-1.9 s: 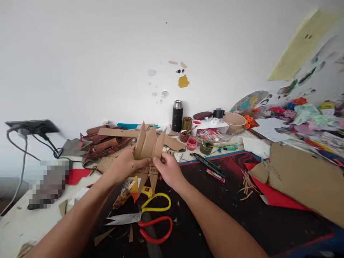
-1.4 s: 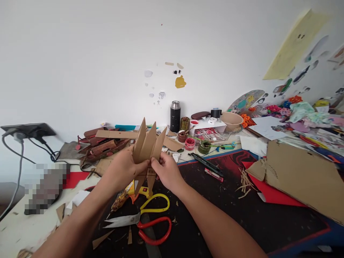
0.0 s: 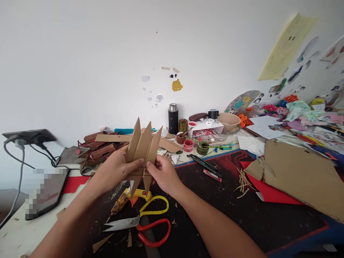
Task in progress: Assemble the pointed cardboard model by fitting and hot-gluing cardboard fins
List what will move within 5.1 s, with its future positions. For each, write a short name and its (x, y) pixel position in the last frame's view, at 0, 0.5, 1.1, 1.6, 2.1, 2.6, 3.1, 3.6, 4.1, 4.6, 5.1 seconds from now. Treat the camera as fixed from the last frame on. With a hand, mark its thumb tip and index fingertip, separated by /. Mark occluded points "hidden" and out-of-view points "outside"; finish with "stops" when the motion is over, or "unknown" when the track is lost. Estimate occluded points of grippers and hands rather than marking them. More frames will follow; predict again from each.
three-pointed cardboard model: (143, 155) (144, 154) (145, 154) (147, 154) (147, 153) (146, 154) (150, 154) (145, 153) (147, 156) (150, 156) (145, 157)
left hand: (146, 158)/(145, 153) (146, 163)/(146, 161) (146, 164)/(147, 160) (145, 165)/(147, 157) (147, 161)/(148, 157) (147, 162)/(147, 160) (146, 163)/(148, 153) (147, 160)/(146, 153) (149, 159)/(150, 154) stops
right hand: (145, 163)/(145, 163) (148, 161)/(148, 161) (147, 162)/(148, 163) (148, 164)/(147, 161) (149, 161)/(148, 160) (148, 164)/(147, 164) (149, 164)/(148, 162) (148, 160)/(147, 160) (153, 157)/(150, 158) (153, 158)/(151, 161) (151, 155)/(153, 162)

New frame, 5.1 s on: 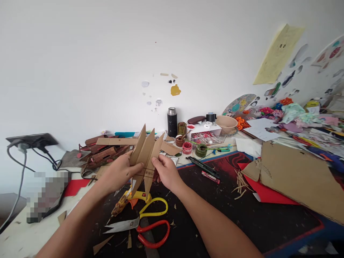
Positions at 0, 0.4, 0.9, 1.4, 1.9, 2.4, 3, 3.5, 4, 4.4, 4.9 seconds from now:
three-pointed cardboard model: (145, 159) (150, 160) (150, 159) (152, 158) (153, 156) (153, 156) (153, 155) (154, 156) (153, 156) (152, 159) (157, 160)
left hand: (145, 163)/(149, 157) (146, 167)/(147, 162) (148, 163)/(151, 161) (154, 159)/(155, 153) (157, 158)/(157, 157) (159, 158)/(155, 155) (157, 158)/(156, 152) (156, 162)/(154, 164) (156, 157)/(155, 154) (155, 164)/(156, 160) (157, 167)/(157, 163)
right hand: (151, 157)/(153, 164) (152, 160)/(156, 167) (154, 158)/(155, 164) (158, 154)/(162, 162) (159, 153)/(163, 161) (160, 153)/(164, 161) (159, 153)/(165, 161) (158, 157)/(164, 163) (159, 153)/(162, 161) (161, 150)/(159, 156) (163, 150)/(162, 157)

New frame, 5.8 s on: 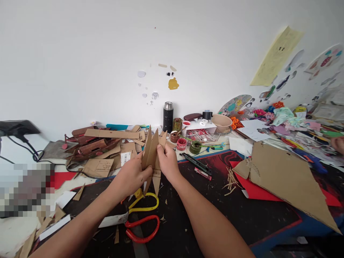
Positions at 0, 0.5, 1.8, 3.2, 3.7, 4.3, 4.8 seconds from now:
three-pointed cardboard model: (151, 158) (151, 158) (141, 147) (141, 154) (143, 150) (144, 150) (147, 147)
left hand: (150, 166)/(151, 161) (149, 167)/(151, 163) (141, 149)/(142, 147) (133, 158)/(133, 152) (134, 157)/(134, 151) (135, 159)/(137, 151) (139, 157)/(138, 153)
right hand: (159, 145)/(158, 151) (159, 144)/(156, 152) (146, 157)/(144, 159) (142, 159)/(141, 160) (143, 157)/(142, 158) (144, 156)/(142, 158) (147, 154)/(148, 156)

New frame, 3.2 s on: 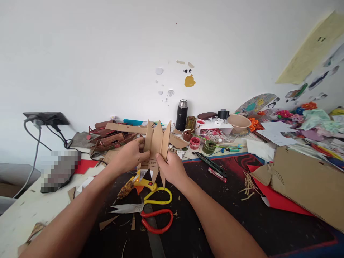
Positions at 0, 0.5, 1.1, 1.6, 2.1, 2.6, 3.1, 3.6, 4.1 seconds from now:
three-pointed cardboard model: (156, 149) (158, 145) (159, 145) (162, 143) (163, 141) (177, 137) (172, 139) (170, 141) (163, 144)
yellow hot glue gun: (135, 184) (135, 184) (135, 184) (135, 184) (135, 184) (135, 185) (135, 185) (130, 179) (131, 178)
left hand: (150, 152)/(149, 147) (150, 151)/(150, 146) (151, 154)/(153, 146) (154, 152)/(153, 148) (155, 147)/(153, 141) unknown
right hand: (157, 154)/(155, 155) (158, 153)/(156, 153) (159, 151)/(157, 153) (162, 150)/(162, 151) (162, 148)/(161, 150) (178, 137)/(175, 138) (174, 139)/(171, 138) (171, 141)/(168, 142) (163, 146)/(160, 147)

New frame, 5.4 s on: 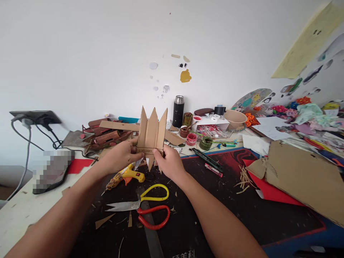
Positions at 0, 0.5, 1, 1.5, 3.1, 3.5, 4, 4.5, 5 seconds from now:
three-pointed cardboard model: (152, 137) (154, 138) (158, 138) (157, 137) (141, 133) (131, 146) (147, 159) stops
left hand: (146, 155)/(149, 145) (144, 153)/(143, 148) (146, 151)/(144, 148) (144, 150)/(144, 142) (129, 127)/(132, 126) (125, 128)/(129, 125) (154, 148)/(156, 141) (155, 151)/(155, 144) (155, 153)/(157, 148)
right hand: (154, 150)/(157, 156) (152, 152)/(155, 158) (153, 153)/(153, 157) (151, 151)/(153, 156) (140, 157)/(139, 164) (155, 142)/(154, 151) (155, 144)/(153, 148) (157, 143)/(154, 146) (157, 146)/(158, 153)

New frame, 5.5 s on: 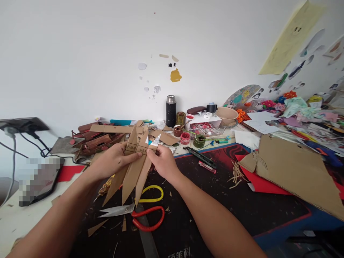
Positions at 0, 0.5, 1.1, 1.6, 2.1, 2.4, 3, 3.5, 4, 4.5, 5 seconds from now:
right hand: (146, 150)/(149, 156) (147, 150)/(149, 156) (150, 148)/(151, 153) (146, 149)/(147, 152) (144, 150)/(146, 155) (144, 151)/(146, 155) (146, 152)/(147, 155) (141, 153)/(145, 156) stops

